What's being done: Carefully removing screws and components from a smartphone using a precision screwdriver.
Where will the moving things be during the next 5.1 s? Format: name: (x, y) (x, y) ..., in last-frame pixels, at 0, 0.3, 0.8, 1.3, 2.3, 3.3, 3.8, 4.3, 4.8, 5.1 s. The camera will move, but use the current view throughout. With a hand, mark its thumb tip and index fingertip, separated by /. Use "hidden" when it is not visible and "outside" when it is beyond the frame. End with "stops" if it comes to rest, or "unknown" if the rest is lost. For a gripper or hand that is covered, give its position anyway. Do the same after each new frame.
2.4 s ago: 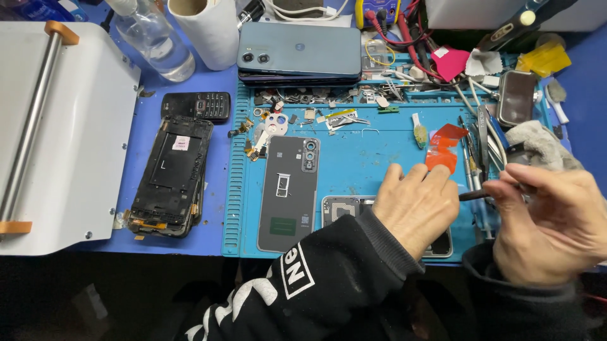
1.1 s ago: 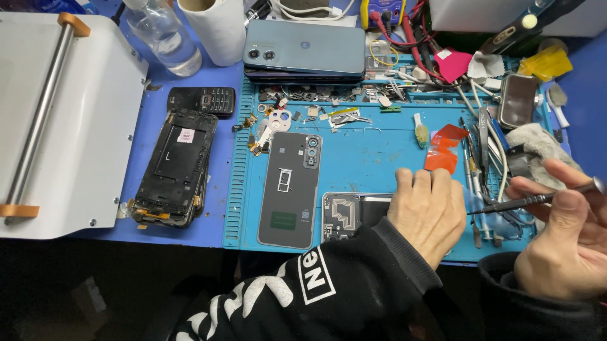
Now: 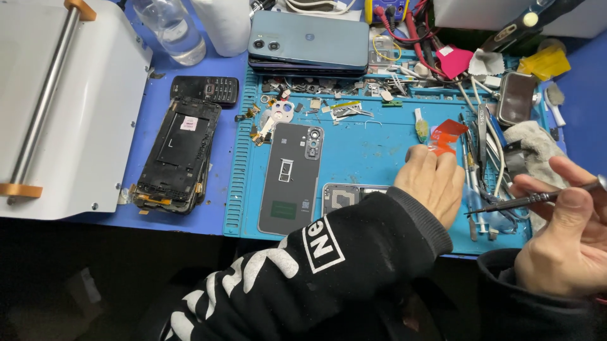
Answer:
black precision screwdriver: (533, 199) (535, 199) (527, 214) (502, 212) (496, 201) (455, 197) (451, 195) (450, 195) (453, 196) (456, 199)
left hand: (452, 187)/(440, 180) (451, 188)/(438, 175) (401, 188)/(400, 183) (282, 180)/(280, 176) (395, 201)/(397, 194) (463, 210)/(454, 185) (458, 205)/(464, 178) (458, 207)/(449, 184) (417, 204)/(421, 202) (422, 205)/(421, 205)
right hand: (577, 201)/(563, 185) (577, 201)/(565, 184) (571, 217)/(546, 191) (549, 235)/(515, 208) (512, 208)/(538, 188) (476, 190)/(495, 186) (468, 188)/(489, 185) (470, 188)/(489, 180) (481, 184)/(485, 174) (473, 187)/(494, 175)

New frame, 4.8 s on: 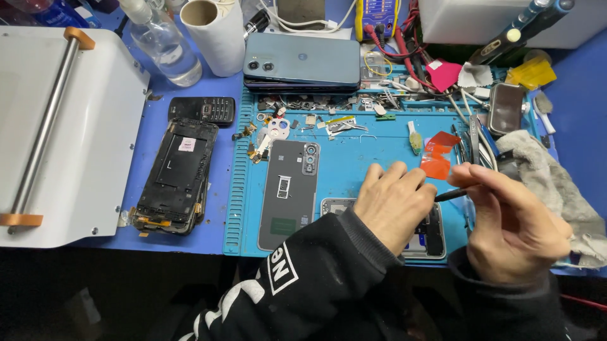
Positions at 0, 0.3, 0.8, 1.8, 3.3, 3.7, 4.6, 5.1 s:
black precision screwdriver: (451, 194) (454, 197) (453, 196) (460, 188) (512, 201) (512, 205) (505, 212) (500, 223)
left hand: (417, 205)/(421, 203) (422, 205)/(420, 206) (419, 206)/(421, 203) (421, 202)/(423, 202) (427, 202)/(424, 204) (341, 203)/(345, 194) (269, 198)/(263, 191) (281, 202)/(279, 198)
right hand: (478, 182)/(481, 171) (470, 185)/(489, 172) (472, 184)/(485, 172) (483, 177)/(486, 158) (526, 202)/(573, 183) (528, 204)/(576, 183) (526, 211)/(525, 205) (536, 230)/(512, 220)

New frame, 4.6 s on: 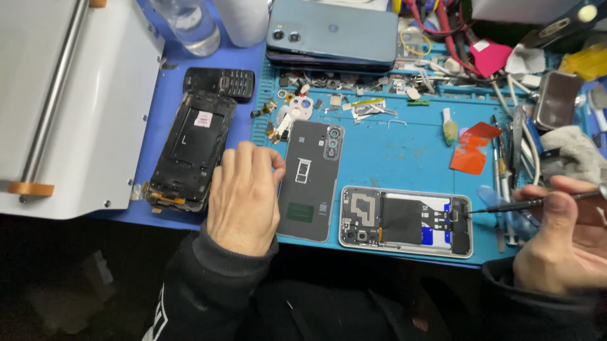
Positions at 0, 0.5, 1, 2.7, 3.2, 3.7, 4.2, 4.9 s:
black precision screwdriver: (533, 203) (519, 212) (528, 220) (538, 237) (457, 241) (443, 217) (435, 218) hidden
left hand: (280, 173)/(274, 165) (292, 177)/(291, 173) (293, 172)/(292, 164) (385, 258)/(361, 179) (372, 259)/(362, 189) (376, 263)/(363, 189) (377, 267)/(365, 194) (391, 211)/(407, 190)
right hand: (559, 204)/(557, 198) (559, 223)/(533, 210) (575, 239)/(539, 225) (592, 255)/(563, 243) (477, 250)/(481, 228) (462, 219)/(463, 213) (445, 222)/(464, 204) (404, 191)/(426, 190)

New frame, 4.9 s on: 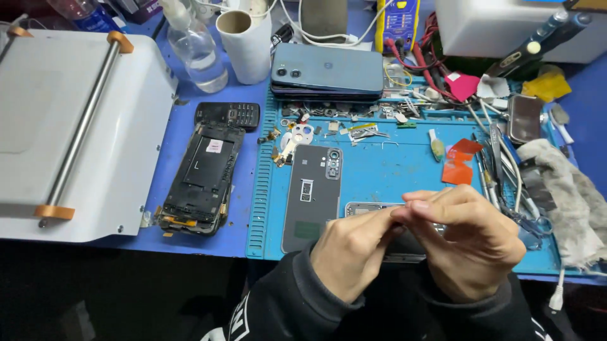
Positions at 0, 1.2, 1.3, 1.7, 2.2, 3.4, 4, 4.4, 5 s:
black precision screwdriver: hidden (394, 222) (403, 216) (407, 220) (407, 215) (407, 224) (413, 222) (413, 225) (496, 238)
left hand: (395, 230)/(408, 210) (405, 235)/(405, 206) (397, 230)/(400, 215) (358, 216)/(356, 185) (378, 231)/(381, 226) (377, 237)/(380, 229) (373, 237)/(379, 229) (370, 238)/(376, 230) (380, 230)/(374, 235)
right hand: (406, 210)/(426, 210) (412, 209)/(435, 206) (420, 201)/(433, 197) (424, 207)/(438, 199) (419, 226)/(431, 194) (412, 220)/(431, 204) (427, 219)/(440, 207) (435, 224)/(457, 206) (541, 248)/(524, 225)

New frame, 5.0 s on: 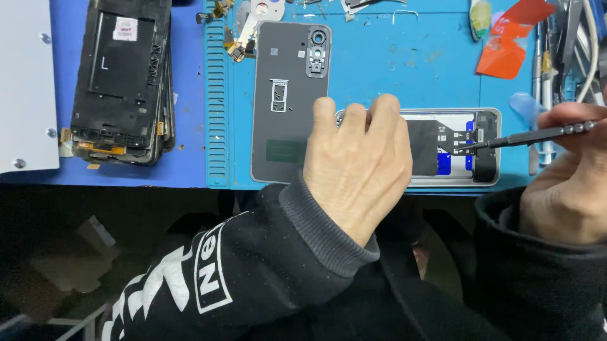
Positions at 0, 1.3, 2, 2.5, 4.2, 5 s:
black precision screwdriver: (536, 136) (533, 136) (535, 131) (567, 112) (561, 118) (492, 77)
left hand: (384, 135)/(374, 143) (391, 135)/(379, 152) (374, 145)/(360, 159) (401, 156)/(379, 165) (271, 72)/(266, 64) (366, 188)/(356, 98)
right hand: (600, 150)/(584, 118) (600, 139)/(586, 110) (599, 138)/(584, 108) outside outside/(596, 118) (453, 34)/(454, 20)

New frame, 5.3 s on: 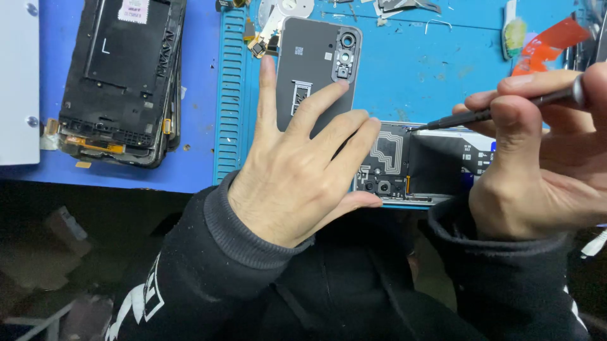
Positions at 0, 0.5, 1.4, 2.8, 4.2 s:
black precision screwdriver: (491, 113) (514, 98) (467, 113) (473, 125) (505, 115)
left hand: (371, 211)/(368, 123) (467, 163)/(516, 77) (444, 129)/(464, 97) (400, 131)/(413, 122) (396, 131)/(407, 121)
right hand: (471, 102)/(486, 89) (495, 106)/(577, 88) (512, 97)/(560, 65) (496, 100)/(558, 56) (513, 104)/(589, 47)

